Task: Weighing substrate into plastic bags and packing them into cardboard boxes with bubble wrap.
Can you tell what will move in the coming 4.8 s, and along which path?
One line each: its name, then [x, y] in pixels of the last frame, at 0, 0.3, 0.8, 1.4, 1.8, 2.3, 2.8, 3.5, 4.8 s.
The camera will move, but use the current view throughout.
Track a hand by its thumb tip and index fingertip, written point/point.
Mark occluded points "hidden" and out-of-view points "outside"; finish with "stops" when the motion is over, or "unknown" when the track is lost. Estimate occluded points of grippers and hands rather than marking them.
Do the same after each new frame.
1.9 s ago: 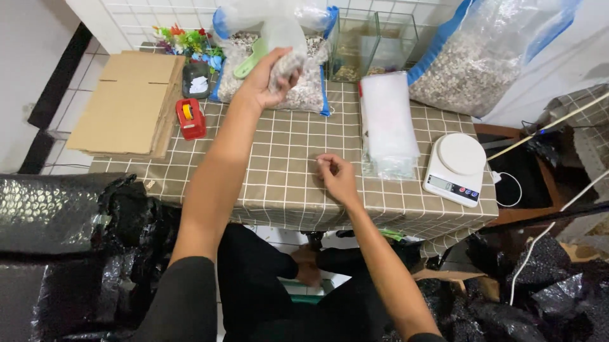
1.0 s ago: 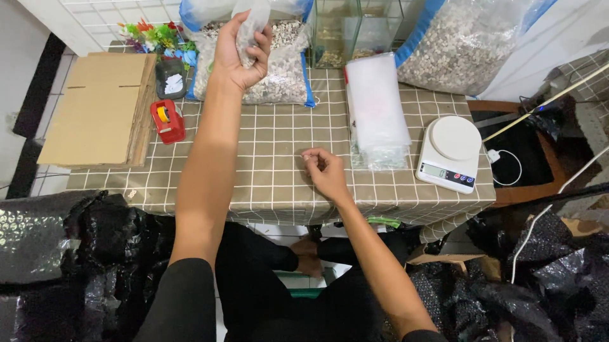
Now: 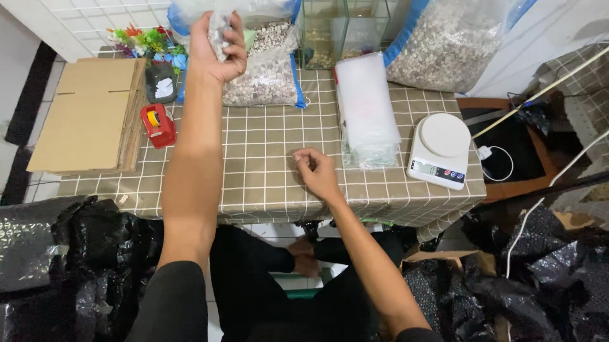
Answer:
small clear plastic bag of gravel: [220, 31] [212, 32] [217, 33] [223, 34] [242, 58] [274, 63] [348, 135] [462, 170] [494, 102]
left hand: [213, 8]/[234, 12] [212, 10]/[229, 13] [211, 18]/[226, 24] [216, 25]/[231, 31] [252, 61]/[249, 66] [287, 117]/[265, 117] [339, 185]/[322, 163] [409, 158]/[422, 140] [308, 156]/[310, 142]
right hand: [299, 156]/[292, 156] [299, 156]/[293, 157] [299, 156]/[293, 156] [299, 155]/[293, 156] [296, 159]/[291, 158] [283, 170]/[279, 167] [362, 127]/[361, 123] [506, 141]/[490, 139] [513, 84]/[524, 68]

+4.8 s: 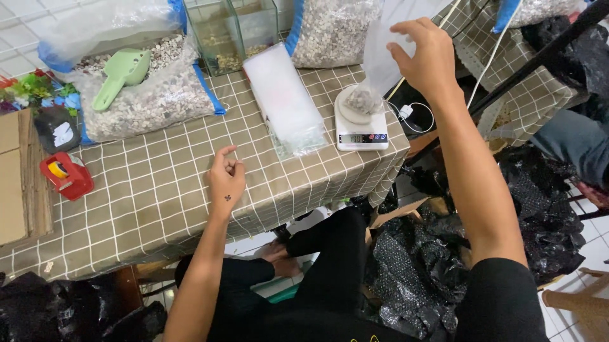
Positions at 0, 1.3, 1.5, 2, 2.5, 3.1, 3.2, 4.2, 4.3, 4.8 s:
small clear plastic bag of gravel: [381, 65] [380, 69] [380, 67] [382, 68] [382, 67] [333, 99] [296, 129] [208, 198] [214, 212] [226, 227]
left hand: [238, 162]/[236, 148] [235, 163]/[235, 150] [234, 162]/[234, 149] [218, 159]/[214, 147] [208, 157]/[205, 145] [268, 172]/[249, 123] [285, 204]/[274, 144] [187, 219]/[193, 237] [182, 226]/[180, 242] [234, 247]/[221, 221]
right hand: [389, 45]/[392, 29] [391, 40]/outside [402, 47]/[428, 9] [403, 61]/[407, 38] [399, 52]/[396, 45] [333, 66]/[331, 73] [297, 99]/[295, 105] [229, 206]/[238, 212] [227, 215]/[239, 220] [231, 191]/[244, 201]

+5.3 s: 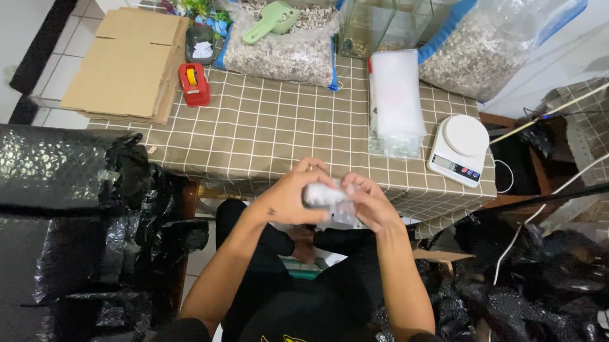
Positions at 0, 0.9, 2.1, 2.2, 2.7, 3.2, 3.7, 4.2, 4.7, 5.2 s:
small clear plastic bag of gravel: [328, 199] [352, 219] [347, 74] stops
black bubble wrap piece: hidden hidden hidden hidden hidden [414, 278] [417, 275] [473, 295] [446, 281] [405, 180]
left hand: [324, 212]/[332, 190] [356, 227]/[349, 223] [435, 247]/[427, 252] [421, 263]/[416, 267] [401, 251]/[398, 253] [411, 260]/[408, 263] [433, 273]/[434, 266] [472, 279]/[480, 268] [424, 224]/[419, 218] [344, 194]/[368, 181]
right hand: [348, 192]/[340, 185] [363, 215]/[358, 201] [381, 336]/[376, 331] [396, 300]/[391, 296] [395, 260]/[394, 258] [409, 273]/[416, 266] [432, 276]/[429, 280] [478, 299]/[482, 298] [521, 287]/[496, 286] [415, 214]/[440, 163]

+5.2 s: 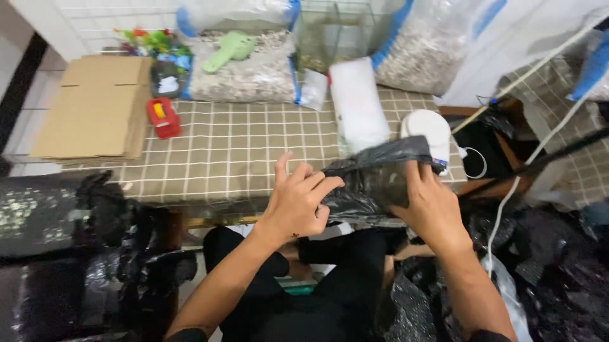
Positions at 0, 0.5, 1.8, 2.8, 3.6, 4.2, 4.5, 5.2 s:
small clear plastic bag of gravel: [313, 90] [313, 90] [318, 75] hidden hidden hidden hidden hidden
black bubble wrap piece: [376, 178] [319, 159] [306, 149] [303, 152] [311, 136] [300, 161] [290, 159] [297, 162]
left hand: [320, 199]/[340, 183] [284, 181]/[294, 169] [325, 70]/[306, 64] [312, 179]/[308, 165] [270, 151]/[246, 99] [300, 122]/[303, 117] [303, 124]/[288, 109] [301, 147]/[297, 154]
right hand: [392, 209]/[405, 157] [354, 163]/[364, 148] [341, 159]/[338, 152] [327, 188]/[309, 170] [365, 102]/[376, 80] [307, 136]/[314, 131] [297, 157]/[300, 152] [299, 144]/[303, 144]

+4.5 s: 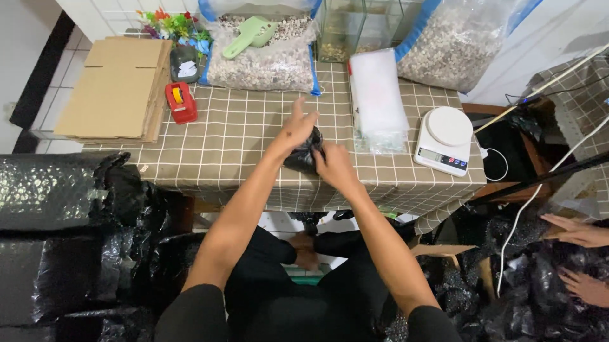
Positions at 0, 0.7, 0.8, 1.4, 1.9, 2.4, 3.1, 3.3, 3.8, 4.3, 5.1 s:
black bubble wrap piece: [304, 152] [311, 155] [314, 153] [311, 159] [302, 155] [334, 78] [327, 75] stops
brown cardboard box: [113, 88] [113, 88] [113, 88] [113, 88] [113, 88] [113, 88] [113, 88] [113, 88] [110, 79] [143, 53] [287, 125]
left hand: [320, 117]/[306, 101] [317, 140]/[312, 147] [316, 136]/[313, 134] [320, 176]/[317, 139] [263, 131]/[246, 104] [218, 133]/[215, 123] [209, 118]/[204, 112] [157, 91]/[149, 94] [136, 108]/[131, 105] [94, 54]/[98, 49] [273, 79]/[275, 88]
right hand: [312, 151]/[316, 146] [315, 137]/[319, 138] [317, 135]/[322, 141] [305, 153]/[305, 131] [298, 172]/[312, 144] [321, 73]/[342, 72] [313, 141]/[311, 127] [318, 146]/[313, 142] [318, 142]/[313, 141] [319, 145]/[316, 142] [320, 146]/[326, 126]

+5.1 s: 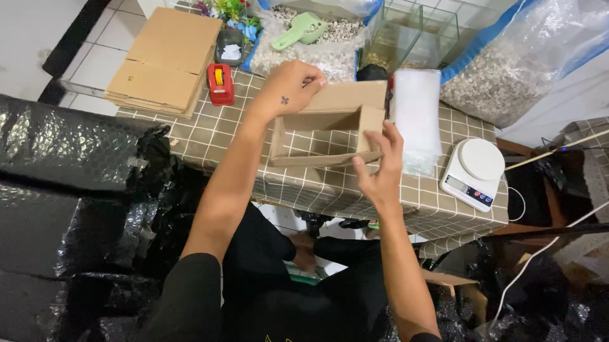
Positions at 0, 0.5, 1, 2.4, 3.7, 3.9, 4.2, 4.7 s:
left hand: [323, 80]/[322, 88] [288, 107]/[290, 85] [275, 110]/[283, 88] [247, 87]/[235, 65] [229, 90]/[221, 85] [227, 96]/[224, 96] [229, 103]/[230, 102] [263, 105]/[273, 106]
right hand: [359, 156]/[367, 137] [369, 137]/[366, 142] [365, 143]/[359, 152] [369, 123]/[362, 107] [372, 122]/[373, 102] stops

